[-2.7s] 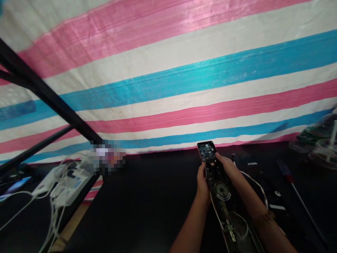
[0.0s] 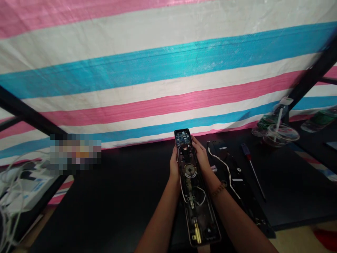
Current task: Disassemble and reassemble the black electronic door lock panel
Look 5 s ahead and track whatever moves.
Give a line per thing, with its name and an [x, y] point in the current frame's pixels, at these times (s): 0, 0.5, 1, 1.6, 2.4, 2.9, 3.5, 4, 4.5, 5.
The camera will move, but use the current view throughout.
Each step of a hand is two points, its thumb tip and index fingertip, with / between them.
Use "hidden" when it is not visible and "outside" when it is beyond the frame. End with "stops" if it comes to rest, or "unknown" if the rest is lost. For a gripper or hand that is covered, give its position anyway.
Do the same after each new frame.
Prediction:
left hand: [178, 145]/[184, 143] [177, 148]/[178, 141] [178, 148]/[180, 143] [179, 148]/[187, 149] [179, 148]/[184, 144] [179, 147]/[188, 148] [179, 148]/[178, 145] [179, 148]/[178, 145] [180, 148]/[178, 141] [179, 149]/[177, 140]
right hand: [192, 143]/[191, 136] [194, 142]/[191, 134] [194, 144]/[192, 135] [192, 145]/[190, 139] [193, 144]/[191, 136] [192, 144]/[190, 140] [192, 145]/[191, 143] [192, 145]/[191, 142] [194, 143]/[192, 138] [194, 143]/[192, 135]

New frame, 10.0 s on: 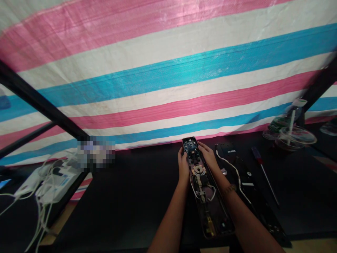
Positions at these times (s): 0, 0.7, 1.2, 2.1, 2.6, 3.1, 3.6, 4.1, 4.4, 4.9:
left hand: [186, 152]/[184, 148] [189, 153]/[185, 146] [192, 155]/[185, 145] [188, 153]/[185, 148] stops

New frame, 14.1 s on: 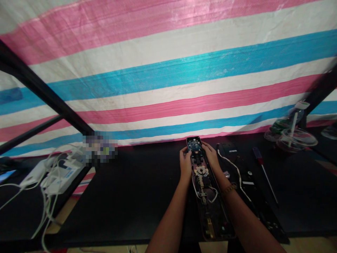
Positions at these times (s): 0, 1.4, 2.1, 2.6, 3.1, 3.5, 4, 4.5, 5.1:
right hand: [202, 145]/[200, 143] [202, 145]/[200, 143] [202, 145]/[200, 143] [202, 145]/[200, 143] [204, 144]/[202, 139] [203, 144]/[200, 140] [202, 145]/[200, 143] [205, 144]/[203, 139] [207, 142]/[203, 136]

